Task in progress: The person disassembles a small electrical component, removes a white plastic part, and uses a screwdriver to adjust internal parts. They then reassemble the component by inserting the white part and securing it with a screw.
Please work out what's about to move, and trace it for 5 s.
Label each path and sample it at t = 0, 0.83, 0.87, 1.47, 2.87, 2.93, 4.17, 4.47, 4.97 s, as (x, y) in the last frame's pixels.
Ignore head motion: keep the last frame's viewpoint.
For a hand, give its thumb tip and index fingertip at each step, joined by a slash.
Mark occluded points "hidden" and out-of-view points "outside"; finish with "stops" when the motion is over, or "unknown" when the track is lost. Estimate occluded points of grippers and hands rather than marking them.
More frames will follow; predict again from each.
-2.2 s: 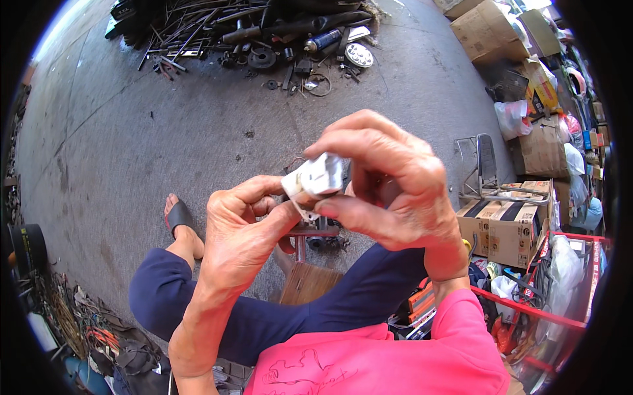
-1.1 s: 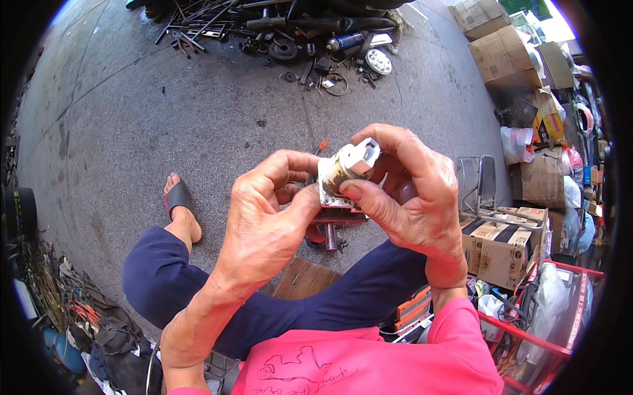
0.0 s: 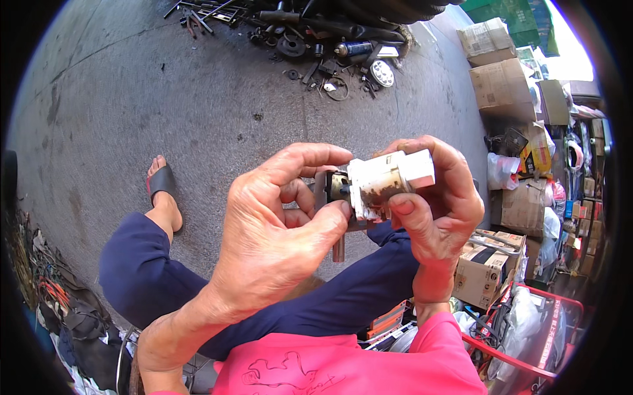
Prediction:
white plastic solenoid housing: (388, 182) (464, 192) (467, 196) (400, 213) (402, 220) (405, 219) (391, 213) (388, 213) (407, 204)
grey metal lock body: (334, 199) (346, 210) (348, 210) (348, 214) (348, 222) stops
metal plunger pin with brass plate: (343, 188) (362, 189) (364, 188) (358, 187) (358, 202) (360, 202) (344, 192) stops
left hand: (340, 207)/(343, 166) (347, 203)/(342, 187) (349, 202)/(343, 185) (347, 198)/(345, 185) (337, 216)/(353, 188) (335, 214)/(351, 185) (333, 196)/(337, 185) (333, 197)/(336, 189) (334, 197)/(337, 191)
right hand: (386, 205)/(408, 140) (504, 197)/(466, 132) (502, 193)/(458, 137) (379, 197)/(381, 178) (374, 207)/(378, 198) (378, 206)/(382, 197) (365, 211)/(362, 187) (366, 206)/(363, 193) (384, 201)/(381, 196)

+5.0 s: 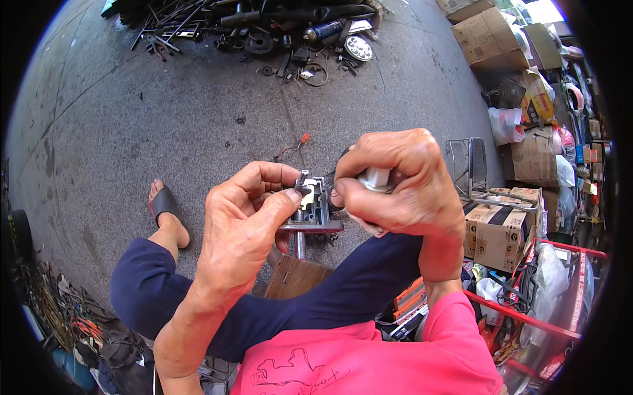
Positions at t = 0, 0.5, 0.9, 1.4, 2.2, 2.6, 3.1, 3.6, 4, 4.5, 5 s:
white plastic solenoid housing: (375, 182) (376, 189) (369, 193) (367, 205) (360, 201) (357, 212) (359, 214) (360, 220) (366, 214) (361, 204) (367, 212)
grey metal lock body: (312, 209) (317, 223) (315, 224) (313, 225) (310, 223) (308, 221) (306, 218) (301, 222) (308, 221) (311, 226) (311, 229)
red-handled screwdriver: hidden hidden hidden hidden hidden hidden (367, 147) (361, 148) (354, 150) hidden hidden
metal plunger pin with brass plate: (303, 181) (312, 193) (311, 198) (309, 199) (308, 199) (306, 204) (309, 204) (307, 209) (311, 204) (311, 193) (313, 194)
small coil spring: hidden (330, 176) (323, 185) (314, 192) (323, 191) (321, 203) (325, 204) (323, 210) (328, 203) (320, 181) (322, 177)
left hand: (295, 190)/(299, 182) (301, 202)/(308, 194) (301, 206)/(308, 199) (303, 206)/(309, 195) (293, 209)/(291, 171) (291, 216)/(295, 176) (293, 221)/(298, 177) (287, 225)/(292, 182) (289, 214)/(292, 174) (299, 204)/(305, 184) (295, 197)/(305, 184)
right hand: (347, 183)/(344, 179) (348, 170)/(343, 169) (337, 177)/(335, 179) (331, 188)/(322, 184) (330, 200)/(326, 188) (334, 208)/(327, 195) (332, 207)/(330, 195) (331, 211)/(325, 201) (333, 206)/(330, 194) (332, 196)/(328, 186) (336, 217)/(334, 194)

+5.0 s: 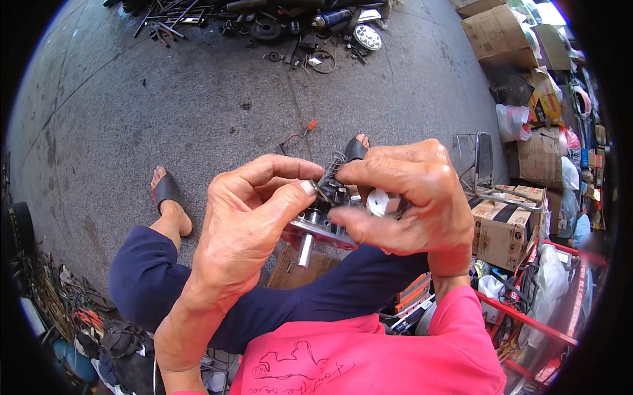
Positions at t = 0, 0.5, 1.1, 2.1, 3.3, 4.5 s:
white plastic solenoid housing: (382, 203) (379, 198) (382, 201) (392, 212) (392, 220) (405, 213)
grey metal lock body: (322, 219) (319, 213) (317, 209) (323, 213) (311, 207) (307, 206)
red-handled screwdriver: hidden hidden (377, 137) (392, 144) (389, 149) (406, 142)
metal plunger pin with brass plate: (325, 183) (327, 174) (328, 172) (338, 178) (329, 191) (345, 193)
small coil spring: (335, 165) (337, 158) (342, 158) (351, 163) (345, 201) (371, 201)
left hand: (307, 185)/(316, 172) (303, 179)/(313, 160) (302, 177)/(294, 161) (310, 189)/(307, 171) (317, 206)/(310, 173) (345, 233)/(337, 179)
right hand: (349, 207)/(348, 183) (348, 190)/(346, 177) (356, 193)/(348, 171) (356, 191)/(359, 166) (356, 201)/(346, 179) (372, 189)/(372, 180)

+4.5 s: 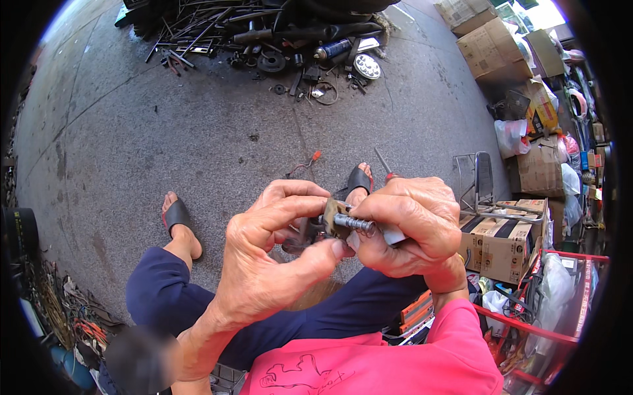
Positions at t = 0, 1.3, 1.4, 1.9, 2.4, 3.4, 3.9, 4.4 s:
white plastic solenoid housing: (392, 235) (393, 229) (388, 226) (391, 228) (392, 219) (386, 219) (389, 218) (379, 221)
grey metal lock body: (311, 231) (327, 230) (321, 231) (319, 228) (333, 231) (340, 237) (336, 235) (328, 232)
metal plunger pin with brass plate: (341, 220) (344, 218) (339, 217) (346, 218) (349, 212) (349, 211) (346, 210) (336, 203)
small coil spring: (363, 226) (363, 215) (359, 214) (356, 217) (356, 212) (361, 208) (362, 207) (345, 199)
left hand: (343, 254)/(335, 208) (344, 247)/(341, 204) (344, 248)/(340, 206) (346, 249)/(341, 203) (351, 238)/(347, 200) (329, 237)/(343, 204) (321, 217)/(339, 195) (318, 205)/(325, 192)
right hand: (364, 216)/(362, 209) (358, 225)/(358, 213) (357, 225)/(355, 212) (362, 220)/(366, 207) (357, 229)/(350, 190) (359, 215)/(360, 206) (363, 216)/(361, 202) (342, 226)/(341, 185)

